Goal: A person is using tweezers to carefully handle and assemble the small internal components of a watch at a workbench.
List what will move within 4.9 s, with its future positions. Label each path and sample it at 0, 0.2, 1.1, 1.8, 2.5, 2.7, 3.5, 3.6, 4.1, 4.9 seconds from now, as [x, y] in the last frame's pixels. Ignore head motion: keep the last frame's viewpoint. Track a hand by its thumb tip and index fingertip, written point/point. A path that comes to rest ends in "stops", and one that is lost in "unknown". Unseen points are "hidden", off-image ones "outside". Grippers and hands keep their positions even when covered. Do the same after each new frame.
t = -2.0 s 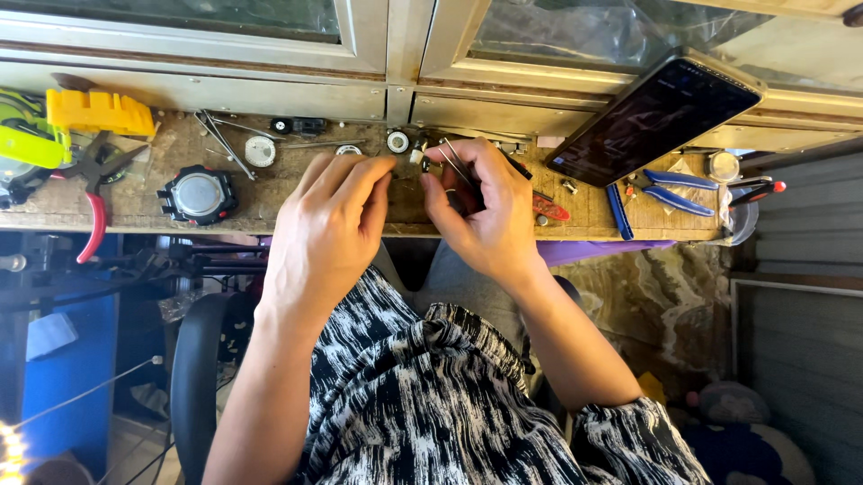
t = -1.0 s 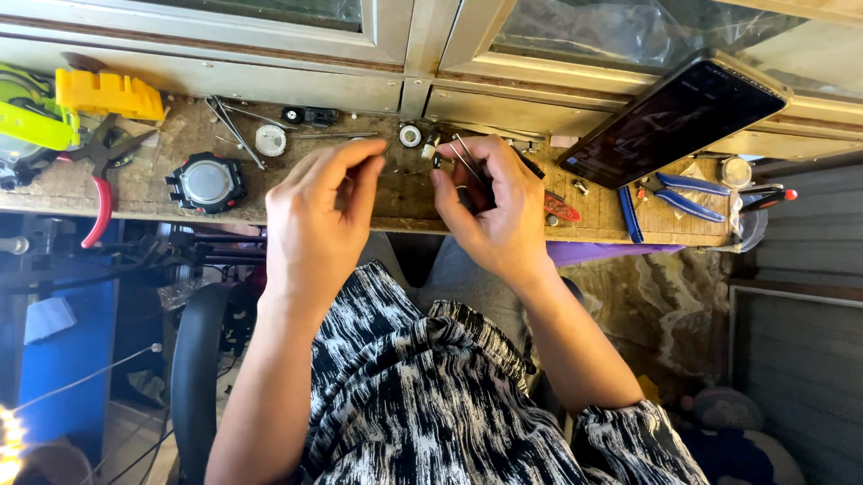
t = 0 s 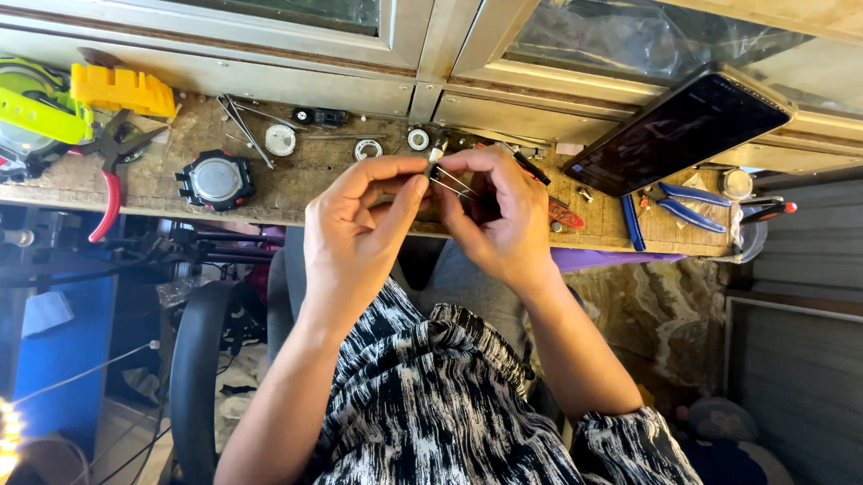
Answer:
metal tweezers: [456, 183] [455, 184] [461, 192] [471, 193] [480, 183] [483, 177] [472, 182] [472, 182] [474, 179] [462, 189]
left hand: [420, 184]/[423, 167] [423, 188]/[427, 166] [417, 181]/[425, 166] [427, 189]/[425, 166] [434, 191]/[438, 173] [436, 191]/[440, 172] [433, 185]/[436, 167] [433, 185]/[436, 167] [434, 185]/[437, 174] [429, 181]/[432, 165]

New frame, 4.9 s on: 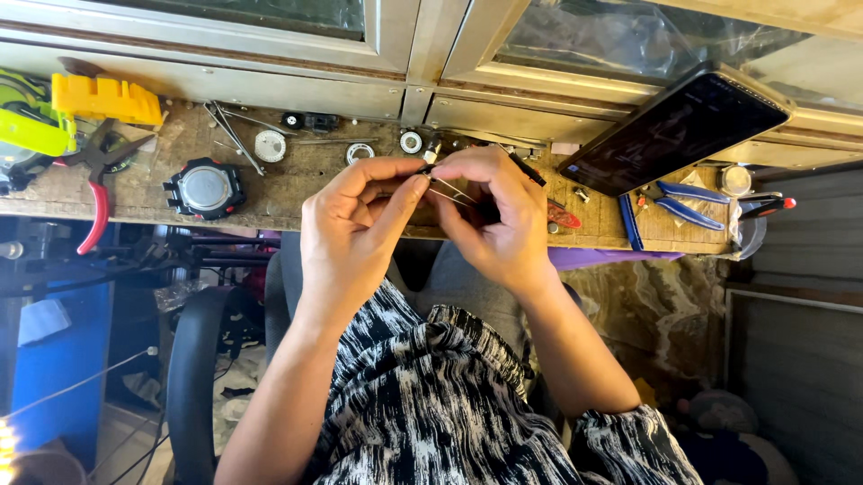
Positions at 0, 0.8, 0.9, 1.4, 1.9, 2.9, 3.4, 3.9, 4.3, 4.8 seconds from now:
metal tweezers: [454, 193] [464, 192] [467, 194] [479, 193] [485, 185] [486, 192] [487, 192] [486, 186] stops
left hand: [421, 186]/[423, 169] [419, 195]/[425, 168] [422, 197]/[426, 170] [427, 194]/[431, 175] [427, 193]/[433, 180] [431, 200]/[434, 180] [429, 200]/[430, 174] stops
right hand: [433, 188]/[441, 174] [434, 191]/[446, 179] [434, 191]/[445, 180] [438, 192]/[450, 183] [437, 192]/[450, 178] [450, 191]/[460, 172] stops

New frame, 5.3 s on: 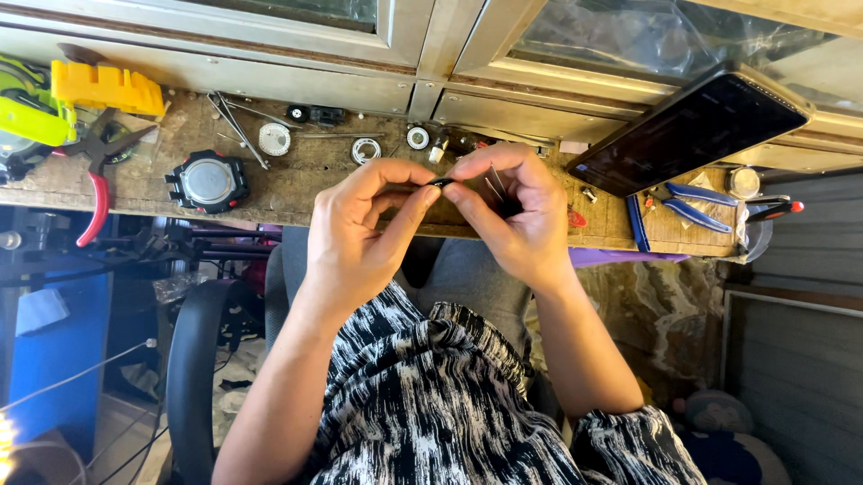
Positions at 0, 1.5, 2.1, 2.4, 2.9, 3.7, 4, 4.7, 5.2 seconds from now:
metal tweezers: [496, 185] [494, 182] [494, 188] [503, 188] [503, 186] [510, 172] [509, 166] [447, 183] [447, 164]
watch movement with blue dial: [440, 182] [443, 180] [446, 185] [451, 183] [452, 189] [368, 173] [350, 169] [331, 154] [343, 155]
left hand: [431, 194]/[434, 185] [439, 191]/[436, 163] [434, 193]/[443, 184] [437, 190]/[459, 195] [439, 185]/[454, 175] [371, 176]/[363, 172] [351, 184]/[343, 176] [333, 167]/[319, 165] [343, 167]/[333, 146]
right hand: [452, 189]/[468, 173] [452, 184]/[462, 169] [454, 193]/[467, 171] [464, 190]/[468, 176] [458, 189]/[463, 176] [515, 185]/[484, 153] [517, 175]/[497, 152] [434, 179]/[425, 176] [431, 166]/[431, 157]

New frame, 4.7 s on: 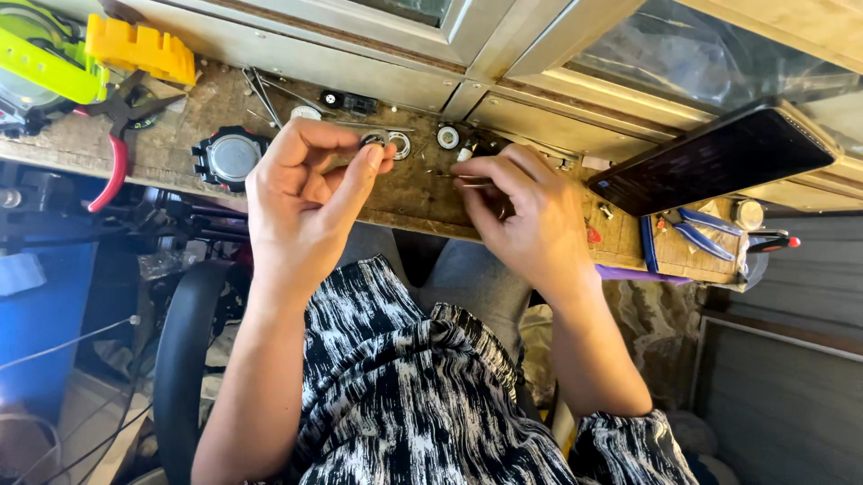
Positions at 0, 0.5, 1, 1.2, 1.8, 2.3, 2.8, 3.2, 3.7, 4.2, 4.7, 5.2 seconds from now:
metal tweezers: [479, 183] [482, 165] [503, 166] [506, 167] [508, 168] [509, 169] [505, 175] [503, 176] [505, 171] [494, 169] [484, 166] [488, 199]
watch movement with blue dial: [374, 141] [385, 144] [402, 155] [406, 156] [411, 158] [410, 160] [411, 163] [412, 163] [412, 163] [413, 163] [428, 156] [432, 182]
thin watch winding stem: [445, 175] [438, 165] [432, 154] [431, 154] [433, 156] [432, 157] [431, 161] [430, 161] [427, 163] [428, 162] hidden hidden
left hand: [374, 155]/[360, 152] [383, 156]/[375, 134] [401, 166]/[396, 147] [405, 166]/[401, 147] [408, 168]/[405, 147] [409, 170]/[406, 152] [407, 171]/[404, 160] [410, 171]/[406, 160] [410, 170]/[408, 161] [409, 169]/[409, 158] [413, 168]/[418, 159] [423, 192]/[431, 181]
right hand: [465, 178]/[458, 174] [466, 164]/[467, 156] [449, 157]/[467, 149] [447, 158]/[468, 153] [448, 157]/[468, 155] [448, 157]/[466, 160] [445, 165]/[465, 169] [445, 168]/[470, 174] [443, 167]/[491, 185] [442, 166]/[493, 187] [445, 164]/[463, 157] [452, 183]/[455, 177]

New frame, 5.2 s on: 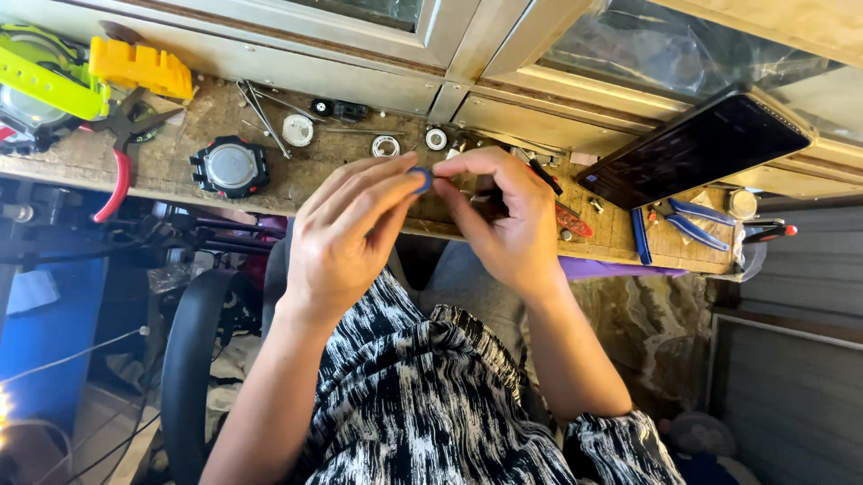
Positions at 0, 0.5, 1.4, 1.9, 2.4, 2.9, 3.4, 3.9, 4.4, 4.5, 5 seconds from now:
metal tweezers: [475, 194] [446, 200] [482, 173] [439, 174] stops
watch movement with blue dial: [419, 179] [400, 194] stops
left hand: [410, 189]/[417, 177] [411, 205]/[395, 169] [402, 198]/[394, 174] [398, 194]/[390, 176] [403, 199]/[395, 166] stops
right hand: [440, 180]/[441, 173] [429, 194]/[427, 189] [495, 182]/[487, 166] [461, 180]/[443, 164] [460, 173]/[437, 160] stops

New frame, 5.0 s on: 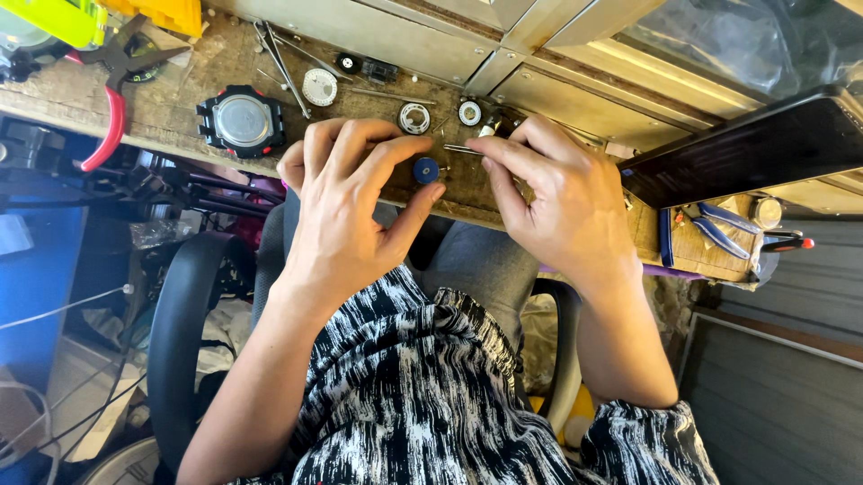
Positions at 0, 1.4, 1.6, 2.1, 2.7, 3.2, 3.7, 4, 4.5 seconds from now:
metal tweezers: [467, 150] [453, 219] [447, 227] [448, 284] [441, 297] [444, 294] [443, 297] [432, 297] [429, 294]
tiny metal watch hand: hidden [413, 214] [395, 227] [397, 271] [391, 294] [366, 311] [371, 304] [378, 296] [395, 281]
left hand: [440, 183]/[431, 144] [278, 114]/[445, 83] [249, 135]/[415, 88] [197, 224]/[384, 87] [191, 253]/[389, 106] [183, 260]/[370, 142] [196, 264]/[362, 139] [190, 289]/[342, 144] [194, 296]/[332, 151]
right hand: [491, 153]/[471, 142] [482, 224]/[452, 205] [484, 231]/[449, 210] [478, 283]/[464, 271] [463, 289]/[456, 281] [471, 290]/[456, 281] [477, 301]/[462, 283] [460, 297]/[446, 283] [459, 297]/[440, 285]

